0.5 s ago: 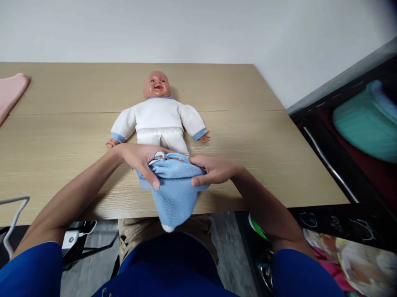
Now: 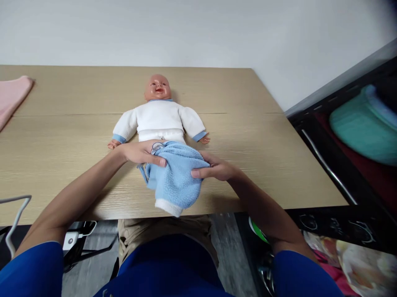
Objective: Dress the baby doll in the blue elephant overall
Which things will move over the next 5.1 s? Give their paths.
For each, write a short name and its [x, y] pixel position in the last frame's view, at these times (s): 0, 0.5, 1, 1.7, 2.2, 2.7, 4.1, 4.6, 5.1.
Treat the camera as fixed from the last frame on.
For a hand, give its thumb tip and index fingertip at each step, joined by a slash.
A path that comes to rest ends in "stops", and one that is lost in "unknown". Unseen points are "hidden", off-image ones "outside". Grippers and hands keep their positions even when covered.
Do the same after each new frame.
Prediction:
blue elephant overall: [176, 173] [174, 173] [176, 172] [179, 174] [182, 189] [182, 185] [172, 181] [166, 176] [159, 164]
left hand: [170, 167]/[176, 163] [146, 185]/[156, 173] [169, 174]/[163, 171] [178, 187]/[179, 178] [175, 206]/[176, 193] [182, 200]/[184, 180] [177, 186]/[170, 183] [157, 185]/[157, 167] [141, 157]/[144, 152]
right hand: [190, 177]/[174, 166] [190, 173]/[184, 175] unknown

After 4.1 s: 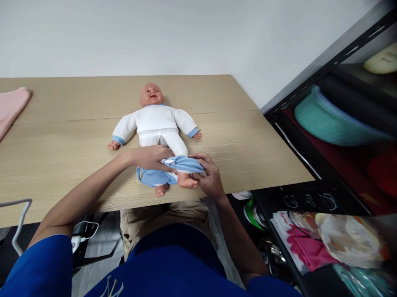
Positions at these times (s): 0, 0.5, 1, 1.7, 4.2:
blue elephant overall: [171, 171] [165, 167] [159, 158] [156, 153] [156, 146]
left hand: [175, 173]/[169, 172] [158, 174]/[157, 160] [142, 152]/[144, 148] [143, 132]/[141, 135] [134, 132]/[136, 136]
right hand: [190, 171]/[187, 164] [188, 171]/[188, 163] [177, 138]/[176, 140] [169, 131]/[172, 134] [176, 129]/[171, 132]

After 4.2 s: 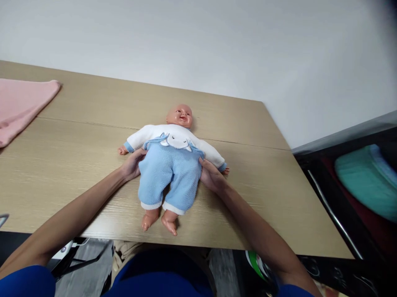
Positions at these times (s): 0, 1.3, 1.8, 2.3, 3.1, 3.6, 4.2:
left hand: [152, 150]/[152, 153] [157, 145]/[156, 148] [150, 144]/[149, 149] [152, 144]/[151, 148] [149, 139]/[147, 142] [146, 143]/[147, 144] [141, 151]/[142, 148]
right hand: [198, 158]/[190, 156] [203, 149]/[197, 153] [203, 152]/[198, 150] [201, 155]/[200, 154] [201, 149]/[203, 145] [143, 139]/[133, 133] [156, 134]/[145, 128]

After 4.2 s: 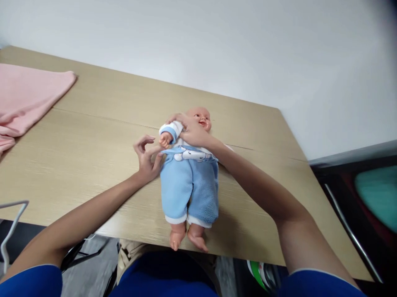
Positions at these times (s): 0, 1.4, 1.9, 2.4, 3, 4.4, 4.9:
blue elephant overall: [190, 180] [186, 175] [187, 172] [188, 171] [186, 173] [188, 179] [185, 176]
left hand: [163, 151]/[161, 148] [172, 124]/[166, 129] unknown
right hand: [175, 134]/[164, 127] [191, 135]/[184, 134] [204, 134]/[198, 137] [205, 133]/[200, 135] [215, 145]/[213, 146] [214, 162]/[216, 157] [226, 148]/[222, 150]

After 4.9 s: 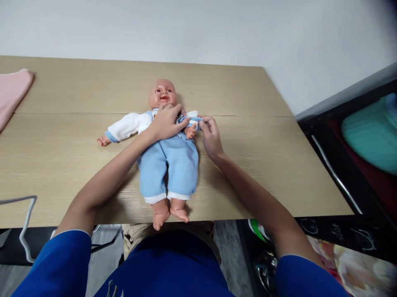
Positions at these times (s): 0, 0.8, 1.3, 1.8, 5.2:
blue elephant overall: [167, 158] [166, 159] [167, 159] [167, 158] [110, 151]
left hand: [189, 119]/[183, 118] [177, 114]/[178, 111] [174, 115]/[178, 109] [160, 112]/[159, 112] unknown

